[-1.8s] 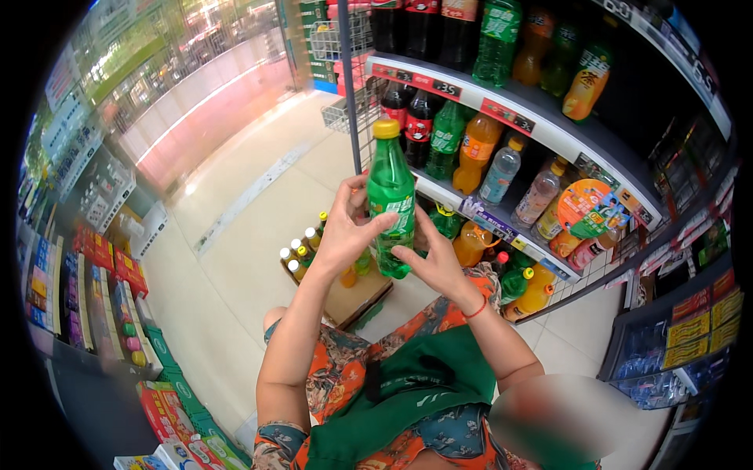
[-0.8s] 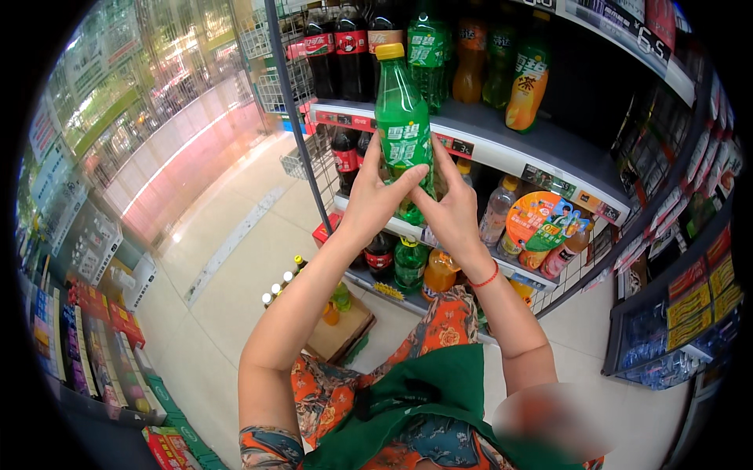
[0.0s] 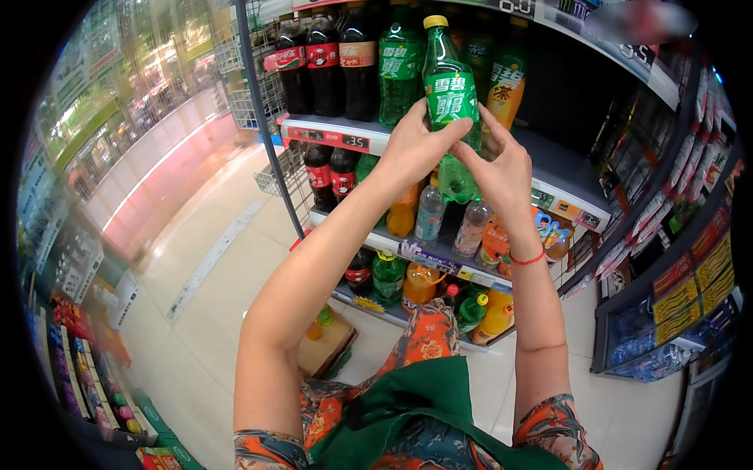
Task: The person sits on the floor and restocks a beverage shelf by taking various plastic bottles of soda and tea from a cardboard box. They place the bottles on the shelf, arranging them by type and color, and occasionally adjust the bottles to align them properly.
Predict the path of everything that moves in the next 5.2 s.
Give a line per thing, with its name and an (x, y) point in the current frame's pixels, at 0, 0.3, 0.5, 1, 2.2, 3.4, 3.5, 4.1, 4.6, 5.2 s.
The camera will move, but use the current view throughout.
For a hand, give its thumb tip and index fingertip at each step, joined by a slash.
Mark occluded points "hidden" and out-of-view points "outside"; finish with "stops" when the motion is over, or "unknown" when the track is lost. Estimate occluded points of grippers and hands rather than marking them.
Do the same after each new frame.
green Sprite bottle: (452, 110) (464, 86) (466, 77) (465, 75) (467, 78) (467, 78) (467, 78) (467, 78) (459, 76) (419, 70)
left hand: (474, 123)/(450, 108) (481, 93)/(450, 82) (480, 84)/(454, 68) (470, 91)/(446, 66) (399, 110)/(381, 84) (409, 102)/(391, 78) (408, 101)/(391, 77) (407, 110)/(395, 80) (454, 113)/(436, 86) (417, 107)/(397, 83)
right hand: (451, 141)/(479, 108) (464, 110)/(491, 87) (463, 102)/(487, 80) (456, 99)/(482, 76) (405, 102)/(427, 85) (406, 94)/(431, 86) (406, 94)/(431, 87) (405, 105)/(413, 91) (459, 121)/(476, 103) (423, 113)/(438, 93)

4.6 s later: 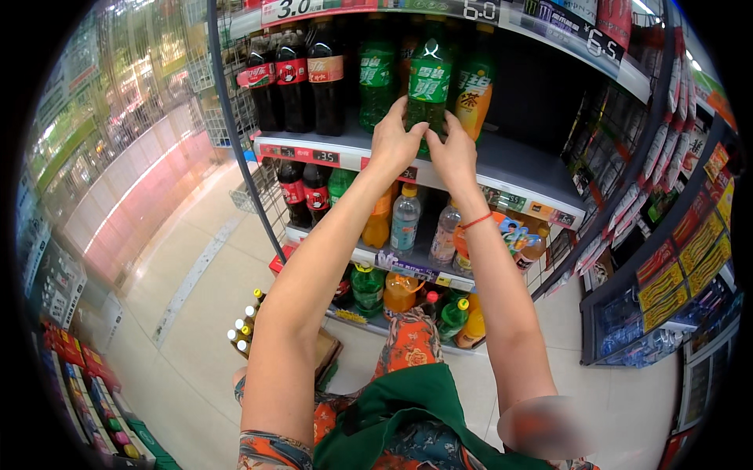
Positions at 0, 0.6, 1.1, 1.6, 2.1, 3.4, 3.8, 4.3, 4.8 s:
green Sprite bottle: (428, 86) (388, 81) (373, 78) (372, 79) (365, 79) stops
left hand: (424, 123)/(405, 97) (387, 118)/(367, 96) (364, 112)/(350, 92) (364, 116)/(348, 95) (358, 117)/(344, 98) (397, 128)/(391, 108) (424, 132)/(415, 111) (456, 131)/(447, 110) (462, 136)/(463, 117)
right hand: (429, 130)/(446, 111) (393, 124)/(408, 104) (371, 120)/(390, 102) (362, 123)/(389, 103) (359, 125)/(393, 101) (397, 133)/(416, 109) (442, 130)/(454, 114) (465, 132)/(491, 118) (476, 137)/(500, 119)

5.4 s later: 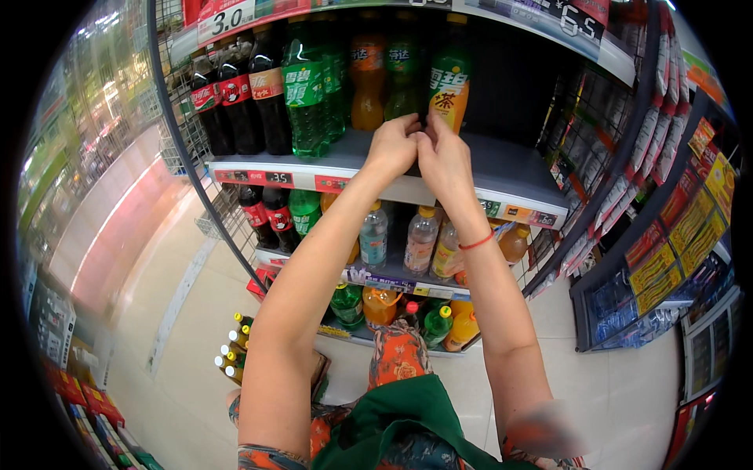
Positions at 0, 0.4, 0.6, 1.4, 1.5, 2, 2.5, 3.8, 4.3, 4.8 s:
left hand: (414, 133)/(413, 114) (391, 118)/(385, 100) (389, 115)/(385, 96) (394, 114)/(388, 99) (394, 114)/(389, 98) (394, 119)/(391, 102) (379, 114)/(372, 98) (372, 114)/(360, 101) (402, 127)/(396, 111) (403, 125)/(397, 110)
right hand: (423, 131)/(434, 108) (397, 114)/(417, 101) (398, 115)/(422, 103) (402, 120)/(416, 102) (402, 120)/(417, 101) (405, 124)/(419, 105) (386, 115)/(395, 97) (372, 115)/(381, 108) (397, 114)/(414, 114) (393, 114)/(406, 110)

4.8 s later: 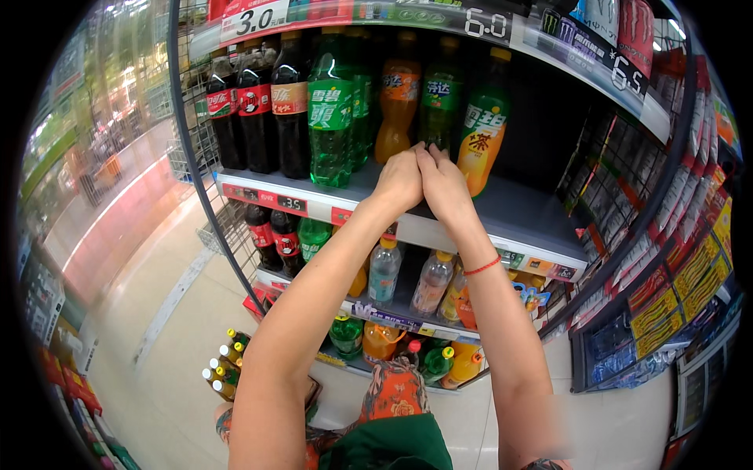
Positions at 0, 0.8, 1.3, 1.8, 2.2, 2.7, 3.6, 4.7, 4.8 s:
orange Fanta bottle: hidden hidden hidden (255, 387) (264, 382) (270, 383) (264, 379) (333, 275) (354, 249)
left hand: (429, 162)/(424, 144) (290, 294)/(277, 249) (243, 379)/(229, 354) (276, 409)/(265, 397) (272, 395)/(262, 386) (273, 397)/(265, 382) (278, 391)/(262, 368) (349, 302)/(319, 242) (368, 284)/(336, 218)
right hand: (422, 150)/(433, 145) (273, 298)/(279, 252) (239, 386)/(230, 354) (270, 400)/(268, 385) (272, 389)/(276, 374) (272, 391)/(273, 371) (262, 384)/(267, 362) (341, 320)/(371, 243) (356, 302)/(394, 219)

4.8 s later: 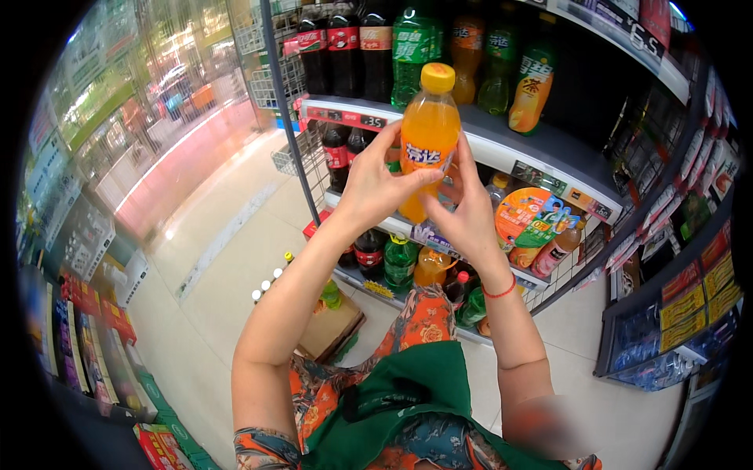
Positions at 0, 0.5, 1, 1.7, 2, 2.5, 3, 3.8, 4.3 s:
orange Fanta bottle: (428, 143) (475, 67) (482, 72) (469, 54) (459, 51) (461, 51) (462, 49) (461, 65) (461, 65)
left hand: (436, 174)/(413, 124) (480, 105)/(463, 46) (483, 100)/(469, 49) (470, 64)/(448, 42) (460, 67)/(437, 44) (458, 85)/(438, 54) (455, 85)/(439, 56) (425, 121)/(418, 93) (344, 239)/(339, 216)
right hand: (424, 192)/(461, 127) (468, 109)/(507, 60) (476, 103)/(512, 65) (470, 72)/(495, 48) (463, 76)/(482, 55) (461, 94)/(476, 73) (461, 94)/(474, 81) (434, 128)/(442, 106) (348, 238)/(347, 216)

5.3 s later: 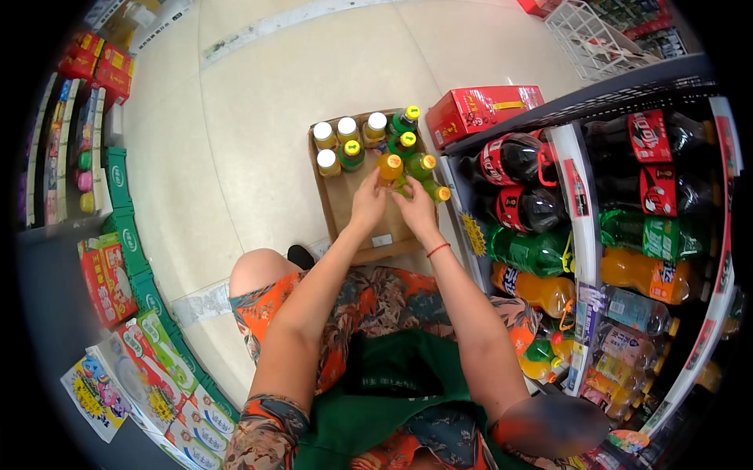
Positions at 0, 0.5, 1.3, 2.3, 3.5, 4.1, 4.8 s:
orange Fanta bottle: (389, 170) (388, 169) (394, 194) (553, 374) hidden hidden hidden
left hand: (382, 189)/(376, 166) (373, 183)/(372, 160) (377, 205)/(380, 180) (507, 312)/(527, 244) unknown
right hand: (391, 195)/(408, 177) (381, 183)/(401, 165) (383, 205)/(406, 185) (528, 307)/(564, 272) (665, 409)/(691, 394) unknown

